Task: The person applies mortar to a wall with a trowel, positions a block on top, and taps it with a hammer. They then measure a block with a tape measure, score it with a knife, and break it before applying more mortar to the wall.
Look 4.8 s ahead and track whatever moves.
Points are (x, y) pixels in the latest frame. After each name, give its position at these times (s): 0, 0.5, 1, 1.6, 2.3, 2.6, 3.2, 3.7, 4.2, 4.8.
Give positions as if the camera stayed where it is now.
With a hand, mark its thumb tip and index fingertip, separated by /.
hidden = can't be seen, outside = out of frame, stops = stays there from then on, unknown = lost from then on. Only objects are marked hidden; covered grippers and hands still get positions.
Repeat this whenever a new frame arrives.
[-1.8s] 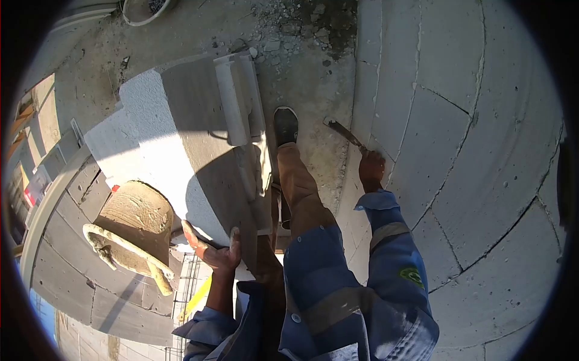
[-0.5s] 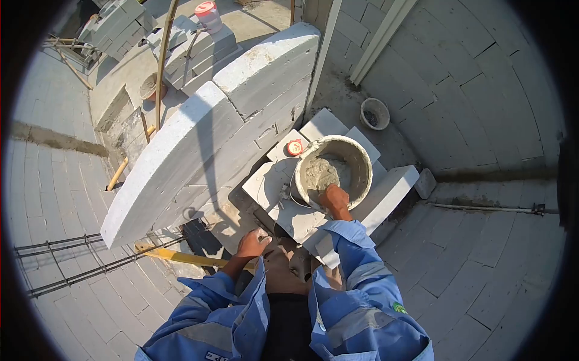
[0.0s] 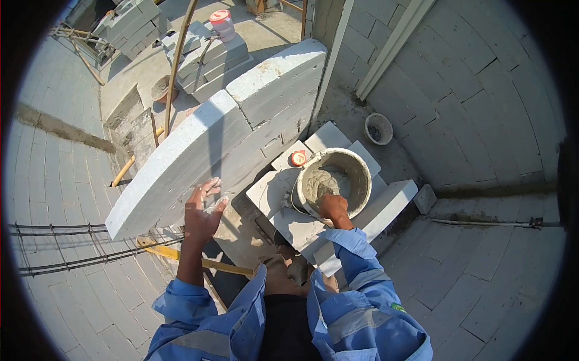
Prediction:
metal trowel with wooden handle: (326, 190) (339, 187) (333, 73) (337, 73) (294, 70) (266, 92) (276, 91) (310, 46) (278, 82) (324, 67)
left hand: (225, 202)/(216, 182) (189, 146)/(173, 120) (196, 148)/(174, 123) stops
right hand: (325, 207)/(326, 203) (339, 219)/(343, 209) (325, 110)/(336, 98) (333, 114)/(342, 99) (310, 113)/(315, 91) (283, 137)/(287, 116) (287, 141)/(294, 120) (320, 80)/(328, 72) (293, 123)/(299, 104) (313, 101)/(325, 96)

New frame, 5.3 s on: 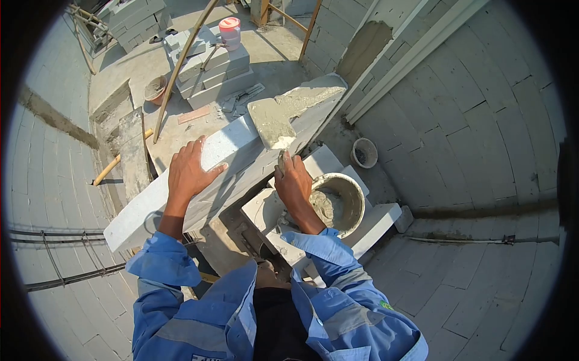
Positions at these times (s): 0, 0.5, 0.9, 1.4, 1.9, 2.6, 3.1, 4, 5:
metal trowel with wooden handle: (274, 129) (317, 110) (302, 108) (238, 164) (273, 139) (233, 163) (234, 146) (239, 149) (239, 154)
left hand: (222, 166)/(202, 137) (222, 166)/(200, 137) (222, 167)/(201, 138) (216, 169)/(199, 135) (220, 171)/(195, 128) (163, 151)/(169, 129) (167, 151)/(179, 132) (179, 152)/(184, 134) (163, 154)/(177, 133)
right hand: (278, 172)/(286, 154) (314, 154)/(325, 139) (312, 151)/(318, 137) (265, 202)/(262, 183) (296, 177)/(296, 159) (255, 201)/(255, 181) (251, 172)/(236, 176) (251, 188)/(255, 171) (264, 196)/(263, 173)

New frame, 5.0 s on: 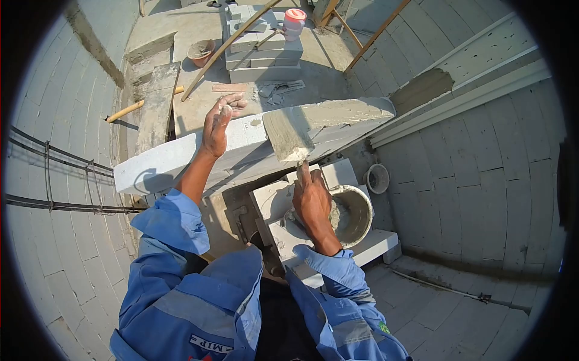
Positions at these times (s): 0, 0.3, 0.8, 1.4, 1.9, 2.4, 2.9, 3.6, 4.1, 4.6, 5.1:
metal trowel with wooden handle: (289, 139) (311, 132) (310, 125) (309, 121) (334, 131) (316, 138) (374, 126) (325, 130) (376, 125) (275, 142) (356, 125)
left hand: (227, 109)/(240, 95) (232, 109)/(242, 97) (234, 110)/(243, 96) (236, 112)/(244, 98) (238, 113)/(247, 99) (226, 107)/(240, 97) (231, 109)/(243, 98) stops
right hand: (299, 185)/(306, 164) (314, 182)/(325, 160) (314, 173)/(324, 156) (324, 132)/(305, 132) (318, 175)/(333, 163) (321, 184)/(329, 161) (358, 162)/(372, 150) (330, 175)/(339, 156) (359, 156)/(372, 147) (286, 191)/(292, 168) (346, 166)/(360, 150)

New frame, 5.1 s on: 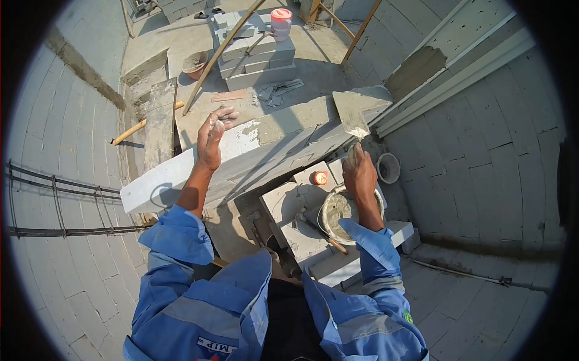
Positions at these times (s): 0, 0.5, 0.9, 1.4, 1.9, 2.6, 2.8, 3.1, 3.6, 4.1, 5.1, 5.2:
metal trowel with wooden handle: (351, 118) (257, 149) (282, 179) (339, 221) (342, 220) (340, 214) (340, 215) (341, 219) (349, 201) (252, 161) (277, 143) (301, 132)
left hand: (220, 124)/(231, 108) (174, 122)/(203, 106) (187, 119)/(208, 107) (203, 115)/(218, 105) (211, 114)/(221, 107) (205, 135)/(199, 123) (173, 146)/(168, 135) (163, 151)/(157, 145) (169, 154)/(158, 152) (171, 156)/(163, 156) (165, 155)/(161, 149) (165, 155)/(161, 150)
right hand: (346, 162)/(358, 143) (253, 204)/(255, 187) (304, 213)/(288, 209) (347, 235)/(350, 235) (347, 232)/(343, 232) (340, 226)/(336, 223) (344, 225)/(341, 227) (355, 239)/(344, 235) (353, 252)/(342, 233) (277, 208)/(275, 188) (293, 191)/(292, 167) (310, 182)/(314, 158)

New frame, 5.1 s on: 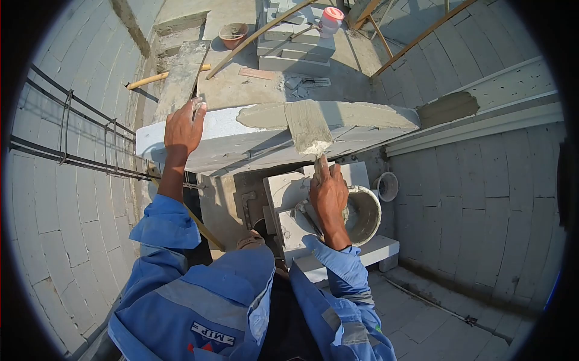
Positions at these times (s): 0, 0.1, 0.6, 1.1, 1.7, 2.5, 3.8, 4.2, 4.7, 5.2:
metal trowel with wooden handle: (309, 131) (334, 128) (273, 137) (401, 173) (345, 229) stops
long light gray concrete block: (364, 254) (364, 254) (364, 254) (364, 254) (364, 254) (350, 264) (345, 94) (335, 97) (338, 101) (344, 100)
left hand: (203, 106)/(198, 100) (203, 107)/(198, 100) (208, 107)/(200, 102) (210, 108)/(202, 102) (276, 201)/(272, 193) (304, 283)/(305, 267) (246, 110)/(221, 46) (255, 111)/(236, 50) (259, 112)/(246, 54) (253, 110)/(242, 57)
right hand: (318, 180)/(324, 157) (334, 175)/(344, 155) (299, 185)/(302, 159) (378, 203)/(393, 195) (369, 267)/(374, 265) (375, 259)/(374, 252) (445, 117)/(436, 73) (439, 121)/(427, 77) (436, 121)/(425, 80) (445, 113)/(445, 83)

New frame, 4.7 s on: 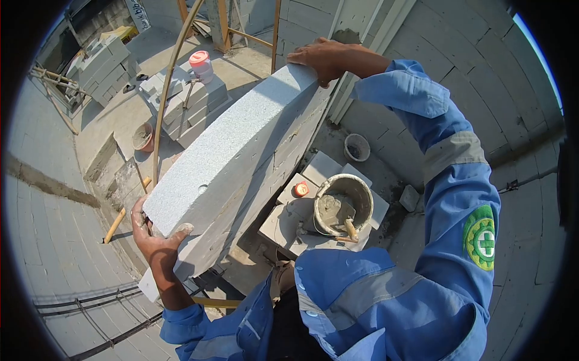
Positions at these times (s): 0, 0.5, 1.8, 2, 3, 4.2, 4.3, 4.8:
long light gray concrete block: (237, 158) (240, 156) (253, 148) (254, 148) (255, 149) (252, 152) stops
left hand: (190, 228)/(146, 196) (186, 228)/(147, 197) (208, 233)/(195, 231) (209, 233)/(194, 229) (214, 233)/(202, 225) (216, 233)/(199, 225) (216, 233)/(199, 225) (218, 231)/(204, 225)
right hand: (329, 87)/(292, 62) (331, 72)/(309, 46) (341, 49)/(344, 54) (343, 49)/(343, 55) (344, 49)/(342, 55) (343, 49)/(342, 57) (343, 49)/(343, 56) (346, 50)/(344, 53)

